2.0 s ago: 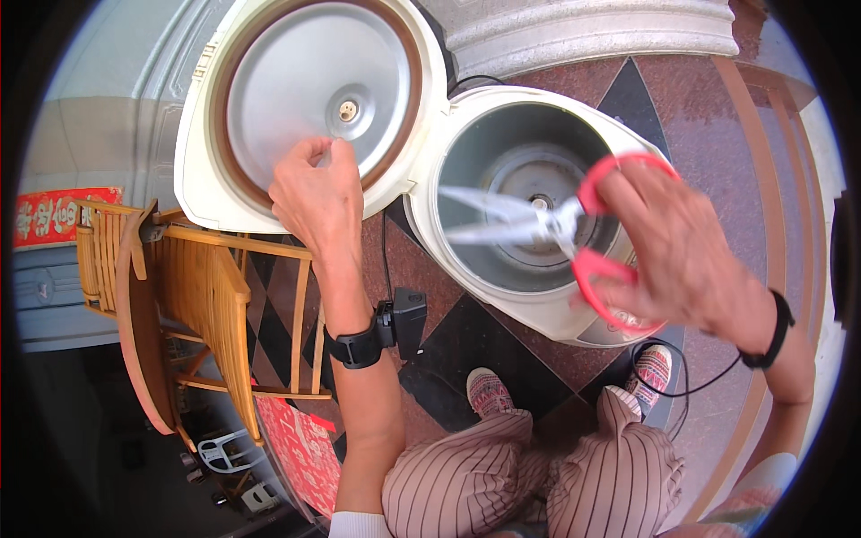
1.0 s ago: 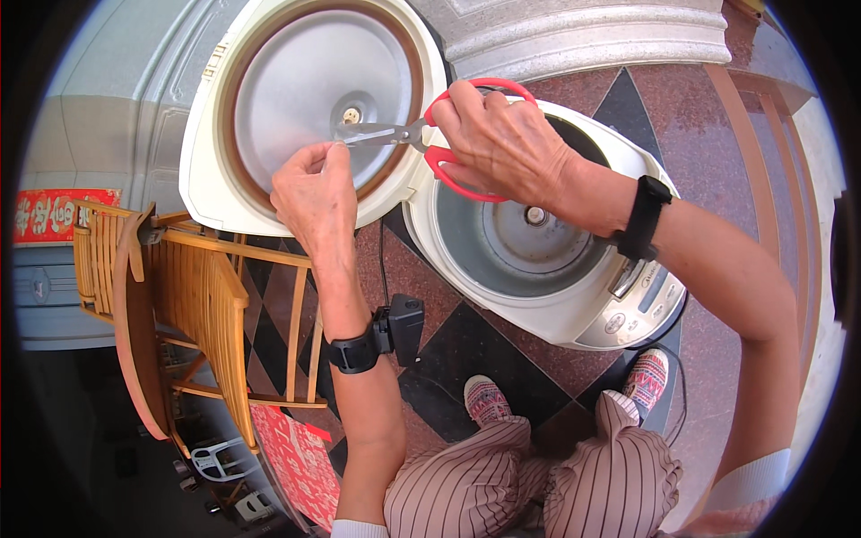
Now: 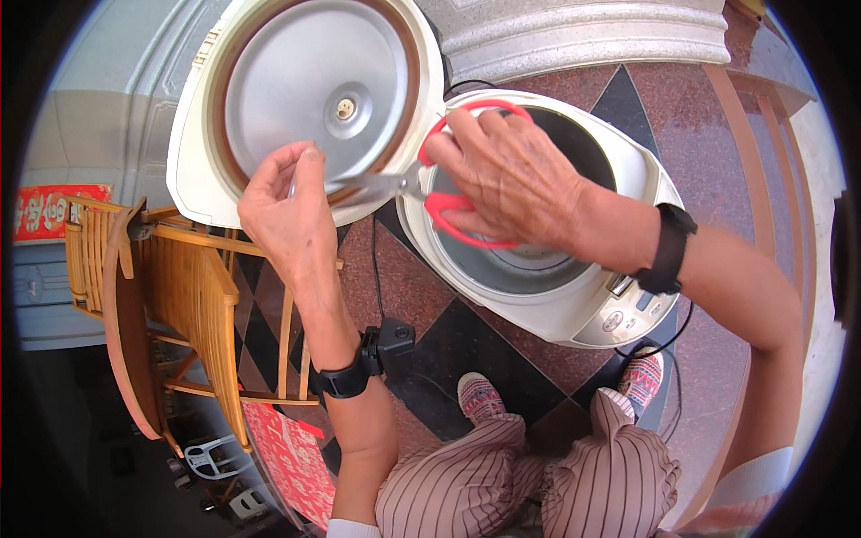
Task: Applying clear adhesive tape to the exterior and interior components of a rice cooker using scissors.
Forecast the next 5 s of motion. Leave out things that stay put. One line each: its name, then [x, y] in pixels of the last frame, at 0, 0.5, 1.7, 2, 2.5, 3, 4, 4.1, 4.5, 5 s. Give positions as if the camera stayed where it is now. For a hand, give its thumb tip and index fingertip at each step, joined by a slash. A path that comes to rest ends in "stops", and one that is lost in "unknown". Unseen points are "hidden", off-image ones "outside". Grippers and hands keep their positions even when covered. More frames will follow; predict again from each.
red-handled scissors: [420, 183] [513, 363] [551, 380] stops
roll of clear tape: [292, 186] [294, 257] [306, 285] [305, 292] [307, 291] [294, 273] [303, 271] stops
left hand: [310, 153]/[310, 150] [277, 241]/[284, 224] [289, 261]/[298, 243] [282, 271]/[295, 256] [287, 272]/[299, 259] [271, 253]/[283, 240] [276, 253]/[292, 240] stops
right hand: [453, 201]/[459, 148] [519, 383]/[526, 354] [494, 353]/[470, 314] [362, 172]/[362, 114] [335, 201]/[348, 134] [340, 172]/[344, 118] [374, 172]/[361, 122] [366, 163]/[354, 110] [380, 144]/[376, 105] [360, 98]/[403, 92]

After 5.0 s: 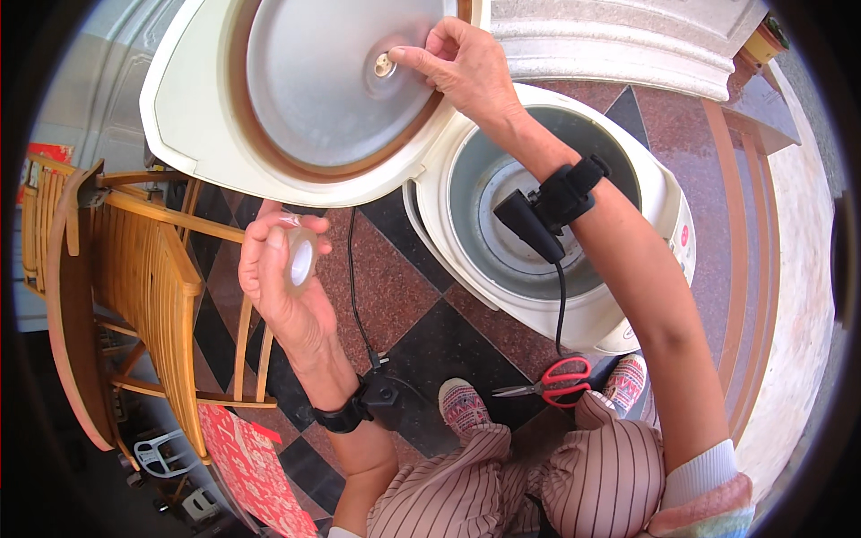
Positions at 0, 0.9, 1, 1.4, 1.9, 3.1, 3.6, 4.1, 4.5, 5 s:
roll of clear tape: [300, 260] [301, 260] [303, 260] [305, 263] [304, 265] [298, 262] [221, 229] [226, 234] [323, 299] [351, 281]
left hand: [267, 233]/[287, 218] [269, 235]/[289, 217] [269, 235]/[289, 217] [272, 236]/[291, 218] [271, 239]/[292, 218] [260, 238]/[281, 215] [175, 210]/[197, 187] [185, 216]/[200, 195] [287, 281]/[306, 274] [325, 263]/[343, 258]
right hand: [389, 62]/[436, 66] [382, 84]/[436, 65] [382, 85]/[435, 65] [382, 83]/[435, 67] [391, 76]/[432, 70] [414, 41]/[438, 66] [665, 144]/[663, 172] [689, 157]/[680, 145] [534, 104]/[487, 95] [521, 98]/[477, 96]

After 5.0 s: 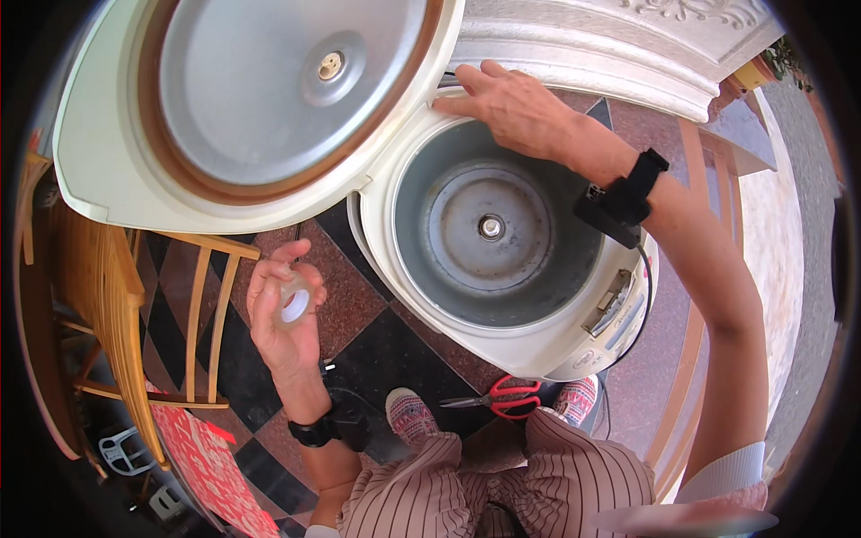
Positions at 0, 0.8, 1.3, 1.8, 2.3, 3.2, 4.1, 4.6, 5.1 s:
roll of clear tape: [292, 301] [337, 288] [409, 296] [442, 304] [454, 318] [495, 353] [492, 366] [486, 364] [484, 357]
left hand: [265, 282]/[283, 276] [309, 268]/[328, 267] [393, 280]/[416, 274] [415, 290]/[450, 285] [435, 309]/[469, 300] [532, 364]/[514, 319] [507, 371]/[511, 357] [509, 346]/[511, 350] [513, 340]/[516, 345]
right hand: [487, 107]/[440, 100] [677, 101]/[666, 95] [641, 172]/[629, 163] [649, 190]/[635, 182] [680, 210]/[679, 233] [527, 348]/[551, 305] [526, 361]/[537, 308] [540, 328]/[558, 288] [529, 338]/[541, 282]

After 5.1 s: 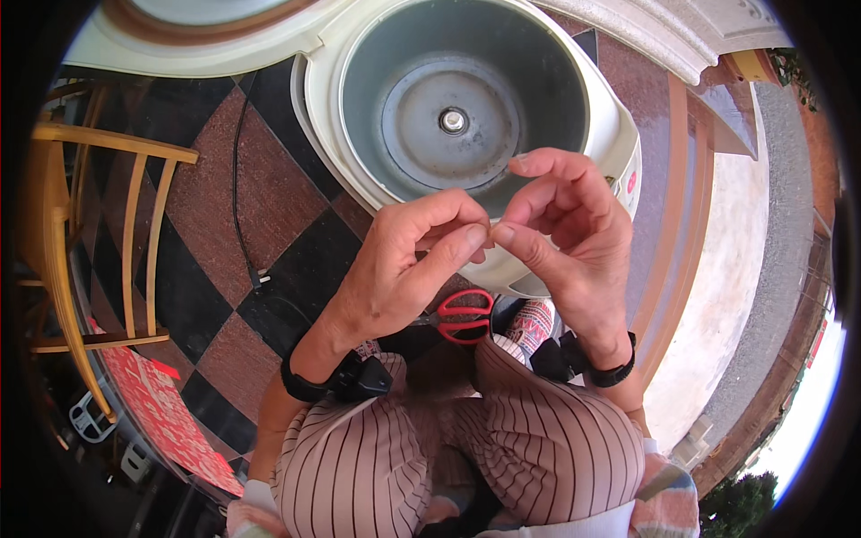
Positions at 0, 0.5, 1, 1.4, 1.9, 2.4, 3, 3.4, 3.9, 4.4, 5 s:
roll of clear tape: [437, 256] [448, 286] [427, 273] [407, 261] [376, 241] [457, 226] [458, 262] [479, 270] [468, 261] hidden hidden
left hand: [476, 236]/[478, 245] [470, 282]/[454, 269] [480, 268]/[453, 264] [464, 265]/[439, 261] [390, 208]/[398, 220] [489, 214]/[491, 221] [496, 264]/[475, 278] [510, 271]/[492, 260] [507, 270]/[506, 257] [509, 279]/[524, 240] [506, 265]/[535, 229]
right hand: [497, 233]/[517, 164] [525, 253]/[512, 218] [501, 230]/[498, 209] [510, 233]/[530, 200] [530, 199]/[540, 189] [529, 211]/[517, 135] [568, 221]/[566, 162] [562, 220]/[569, 186] [569, 204]/[573, 172] [571, 201]/[573, 176] [563, 195]/[568, 173]

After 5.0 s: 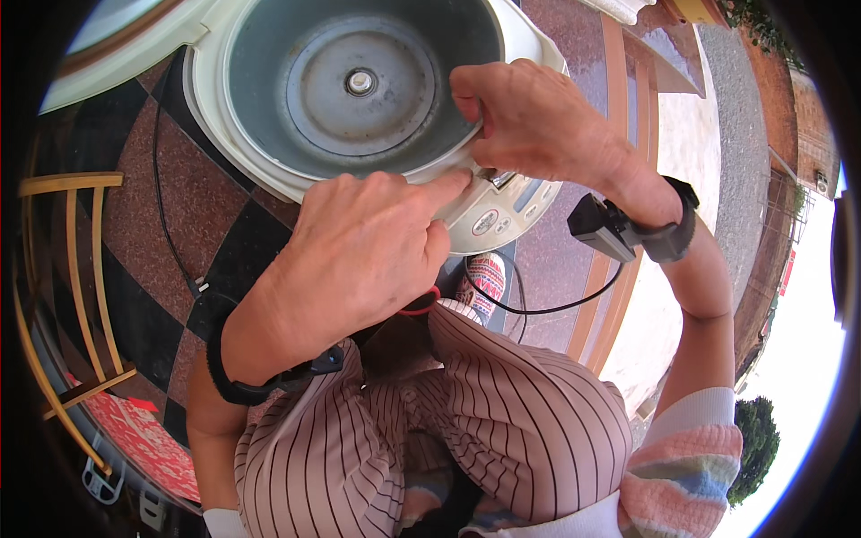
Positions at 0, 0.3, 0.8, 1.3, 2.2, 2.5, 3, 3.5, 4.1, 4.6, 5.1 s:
red-handled scissors: [421, 304] [421, 304] [421, 304] [421, 304] hidden hidden hidden hidden hidden [596, 298] [512, 137]
left hand: [426, 221]/[457, 177] [422, 222]/[451, 180] [398, 208]/[425, 159] [413, 237]/[450, 192] [425, 220]/[439, 197] [429, 217]/[445, 194] [444, 243]/[409, 211] [445, 251]/[408, 214] [438, 243]/[400, 221] [442, 245]/[406, 220] [445, 238]/[412, 221]
right hand: [486, 137]/[488, 112] [484, 128]/[475, 110] [508, 113]/[497, 101] [489, 127]/[490, 119] [498, 111]/[476, 92] [483, 173]/[454, 155] [501, 177]/[464, 147] [515, 217]/[509, 196] [393, 307]/[380, 279] [630, 320]/[612, 276] [631, 157]/[607, 109]

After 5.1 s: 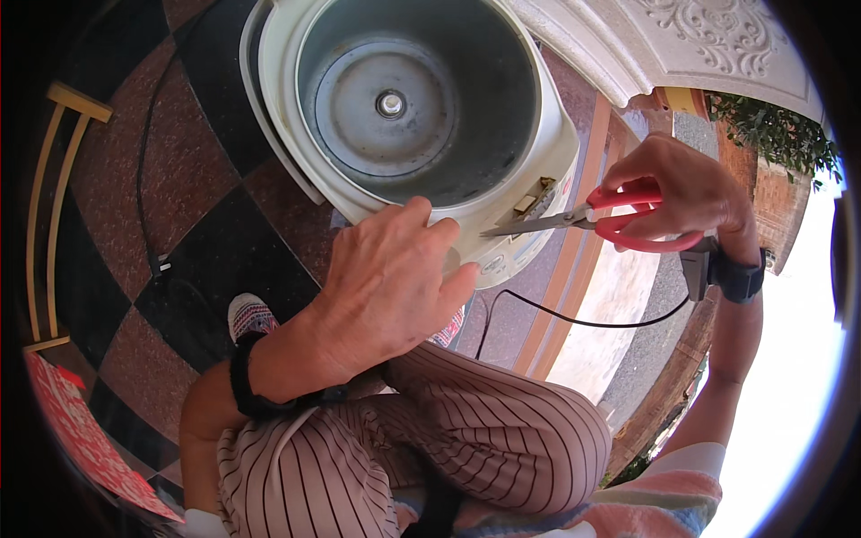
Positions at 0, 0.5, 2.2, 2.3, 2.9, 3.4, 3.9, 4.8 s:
red-handled scissors: [587, 217] [570, 190] [609, 308] [601, 312] [503, 310] [500, 323] stops
roll of clear tape: [448, 261] [448, 262] [440, 240] [439, 235] [441, 167] [334, 224] [320, 252] [274, 267]
left hand: [462, 272]/[430, 251] [455, 266]/[426, 251] [460, 239]/[426, 238] [463, 234]/[428, 235] [489, 177]/[459, 203] [380, 217]/[388, 235] [352, 254]/[365, 252] [303, 272]/[309, 253]
right hand: [618, 234]/[606, 192] [597, 208]/[583, 169] [614, 334]/[598, 305] [606, 336]/[591, 310] [503, 323]/[510, 312] [581, 250]/[572, 266] [469, 236]/[471, 146] [392, 215]/[377, 191]

